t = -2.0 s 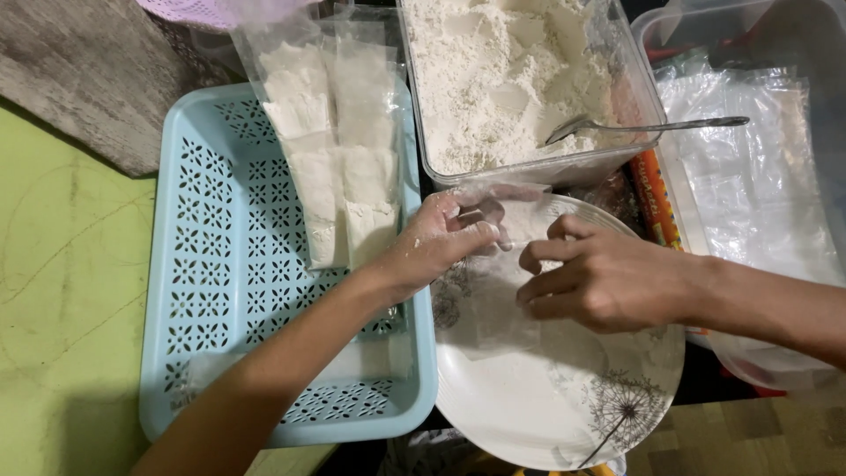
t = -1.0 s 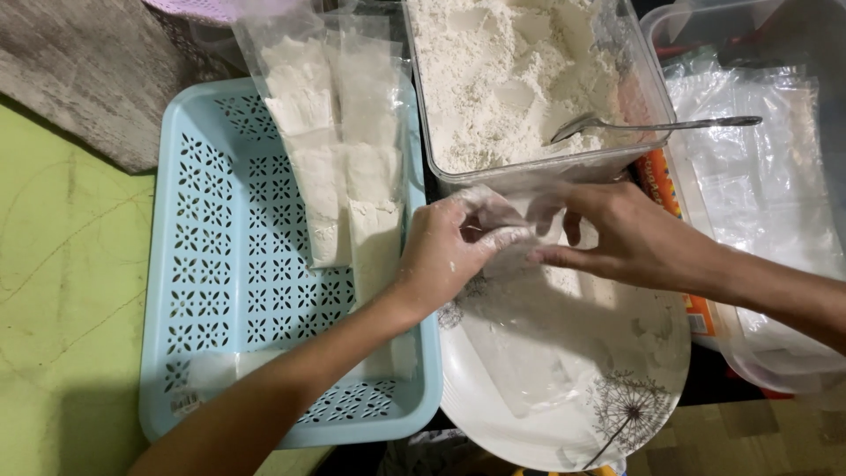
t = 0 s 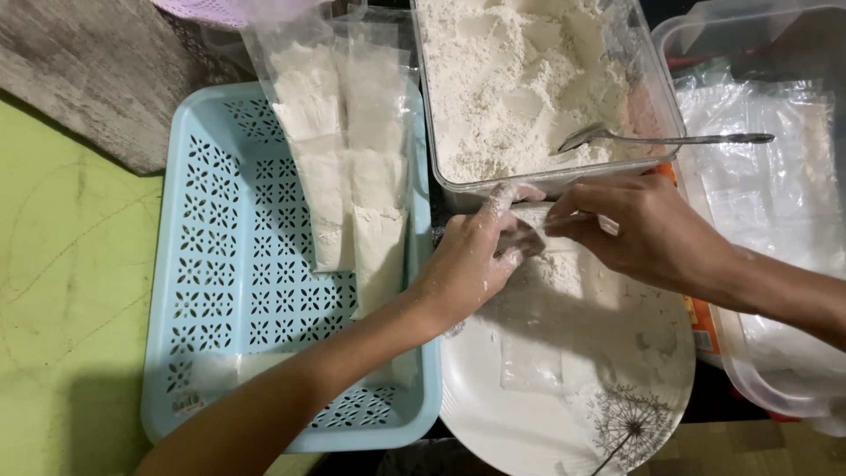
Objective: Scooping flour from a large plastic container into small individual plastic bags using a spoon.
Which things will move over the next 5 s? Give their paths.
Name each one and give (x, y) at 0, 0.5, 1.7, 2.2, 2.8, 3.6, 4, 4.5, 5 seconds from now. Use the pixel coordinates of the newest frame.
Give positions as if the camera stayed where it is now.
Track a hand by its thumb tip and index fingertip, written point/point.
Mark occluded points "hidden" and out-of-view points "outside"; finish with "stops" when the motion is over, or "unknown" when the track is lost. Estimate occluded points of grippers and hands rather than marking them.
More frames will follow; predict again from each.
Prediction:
metal spoon: (653, 140) (653, 140) (632, 140) (587, 73) (542, 117) (582, 129) (598, 127) (599, 133) (605, 131)
small clear plastic bag: (531, 301) (537, 305) (542, 317) (541, 311) (541, 310) (542, 312) (543, 315) (545, 312) (532, 307)
left hand: (519, 257)/(542, 198) (514, 261)/(548, 215) (516, 265)/(538, 228) (510, 267)/(533, 223) (502, 271)/(531, 236) (509, 262)/(530, 236) (512, 261)/(529, 232) (511, 261)/(533, 233) (505, 247)/(526, 218)
right hand: (561, 232)/(555, 224) (564, 241)/(560, 229) (656, 155)/(650, 139) (627, 39)/(611, 50) (591, 81)/(556, 109) (600, 125)/(599, 114) (616, 125)/(614, 115) (621, 126)/(613, 121) (626, 130)/(627, 121)

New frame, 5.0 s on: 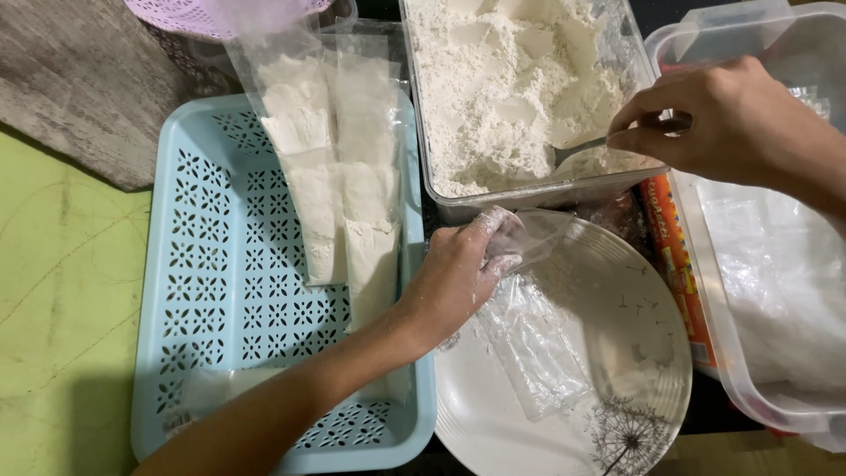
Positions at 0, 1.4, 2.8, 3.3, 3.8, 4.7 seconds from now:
metal spoon: (598, 143) (657, 183) (615, 210) (620, 187) (627, 123) (606, 133)
left hand: (498, 262)/(519, 233) (503, 263)/(521, 225) (527, 265)/(530, 223) (530, 259)/(521, 246) (533, 272)/(533, 231) (502, 265)/(529, 228)
right hand: (619, 142)/(620, 133) (675, 185)/(685, 169) (632, 212)/(648, 199) (695, 190)/(676, 179) (647, 104)/(646, 109) (627, 131)/(631, 123)

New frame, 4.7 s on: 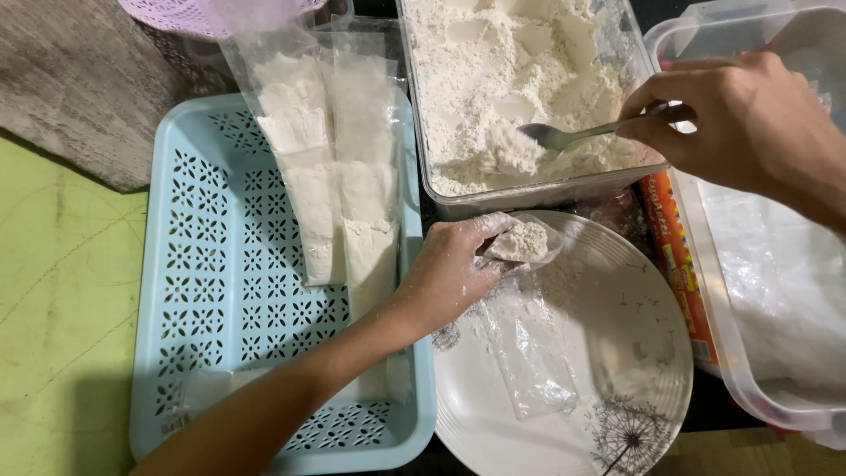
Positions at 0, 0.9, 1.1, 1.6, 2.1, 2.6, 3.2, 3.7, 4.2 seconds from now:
metal spoon: (605, 130) (655, 169) (656, 184) (630, 207) (591, 200) (578, 227) (647, 194) (613, 215) (641, 210)
small clear plastic bag: (525, 320) (523, 321) (525, 322) (528, 323) (541, 323) stops
left hand: (501, 264)/(528, 226) (538, 273)/(515, 243) (508, 261)/(525, 240) (544, 276)/(534, 244) (533, 271)/(520, 270) (542, 270)/(515, 261) (521, 268)/(514, 258) (514, 262)/(508, 255) (511, 264)/(497, 263)
right hand: (626, 127)/(630, 119) (678, 171)/(678, 151) (679, 184)/(680, 167) (636, 208)/(654, 190) (650, 205)/(613, 196) (659, 226)/(603, 218) (769, 193)/(678, 177) (708, 219)/(634, 200) (755, 208)/(673, 199)

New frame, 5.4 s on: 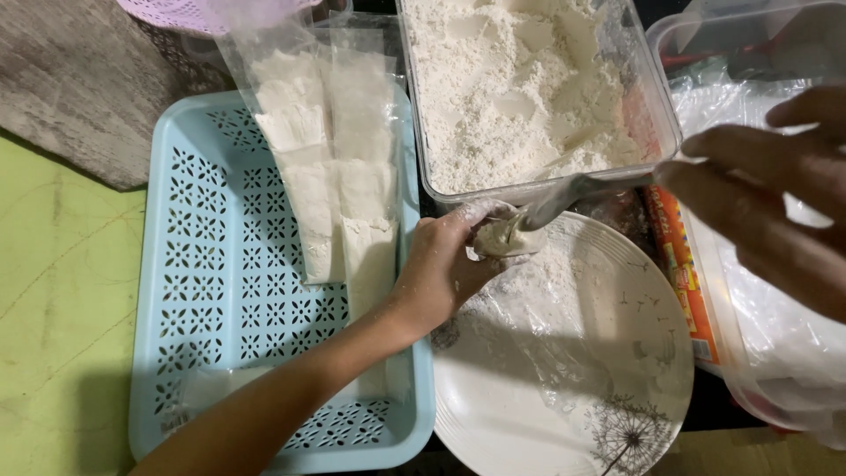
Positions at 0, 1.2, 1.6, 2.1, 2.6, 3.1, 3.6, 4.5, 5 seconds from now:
metal spoon: (621, 182) (572, 208) (585, 77) (565, 121) (593, 118) (664, 134) (677, 138) (652, 163) (593, 187)
small clear plastic bag: (539, 315) (527, 304) (526, 293) (524, 292) (524, 294) (523, 290) stops
left hand: (530, 263)/(524, 217) (507, 251)/(514, 233) (502, 256)/(517, 230) (506, 253)/(494, 243) (508, 256)/(521, 221) (520, 255)/(458, 265) (524, 256)/(509, 235) (518, 252)/(519, 221) (514, 255)/(508, 232)
right hand: (723, 211)/(672, 180) (599, 213)/(579, 194) (620, 58)/(604, 61) (583, 110)/(573, 112) (619, 114)/(608, 108) (698, 134)/(682, 114) (720, 135)/(702, 109) (664, 157)/(666, 139) (628, 196)/(643, 172)

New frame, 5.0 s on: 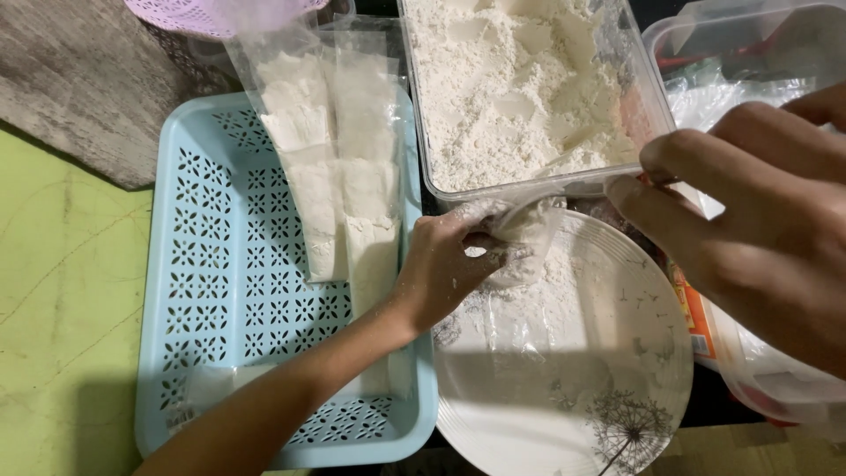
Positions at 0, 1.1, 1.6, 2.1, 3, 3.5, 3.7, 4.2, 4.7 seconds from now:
metal spoon: (588, 185) (570, 235) (592, 225) (552, 242) (559, 270) (593, 99) (590, 83) (524, 113) (571, 126)
small clear plastic bag: (521, 284) (523, 320) (535, 301) (512, 335) (507, 339) (510, 318) stops
left hand: (512, 253)/(506, 231) (511, 260)/(503, 266) (522, 285)/(527, 256) (530, 284)/(517, 266) (510, 269)/(504, 253) (512, 266)/(498, 258) (487, 265)/(497, 256) (484, 263)/(507, 242) (524, 253)/(493, 250)
right hand: (622, 194)/(636, 171) (576, 257)/(553, 234) (596, 247)/(577, 239) (571, 248)/(547, 238) (571, 254)/(549, 240) (637, 108)/(617, 97) (616, 82)/(599, 68) (548, 99)/(533, 108) (597, 122)/(586, 120)

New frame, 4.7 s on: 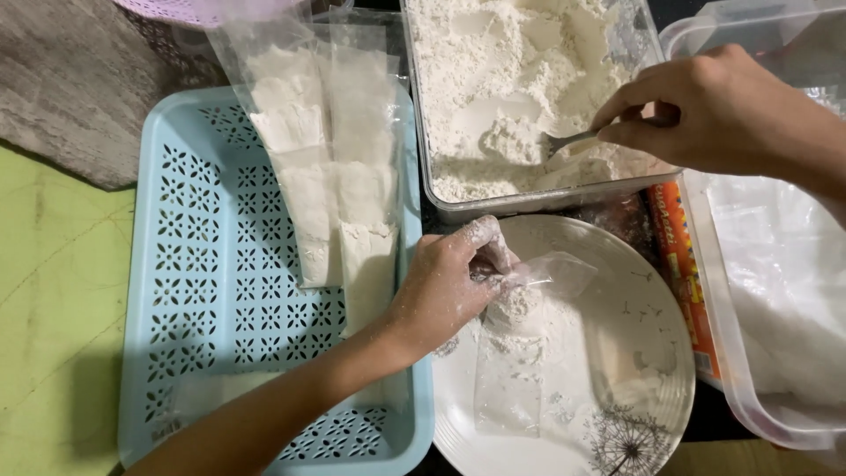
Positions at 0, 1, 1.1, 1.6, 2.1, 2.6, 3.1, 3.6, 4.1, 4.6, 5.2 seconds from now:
metal spoon: (584, 135) (672, 240) (671, 231) (665, 229) (644, 231) (594, 234) (595, 235) (608, 238) (564, 215) (547, 236) (564, 218)
left hand: (532, 273)/(499, 268) (487, 274)/(504, 259) (497, 272)/(504, 260) (523, 275)/(506, 259) (535, 284)/(528, 247) (536, 292)/(528, 263) (519, 277)/(506, 280) (526, 274)/(525, 254) (512, 274)/(524, 218) (532, 269)/(535, 246) (511, 280)/(528, 254)
right hand: (612, 132)/(600, 129) (710, 238)/(683, 223) (707, 232)/(682, 214) (700, 230)/(678, 212) (666, 231)/(669, 214) (650, 226)/(635, 219) (650, 281)/(626, 223) (707, 275)/(655, 233) (583, 243)/(578, 205) (565, 253)/(563, 246) (582, 248)/(577, 231)

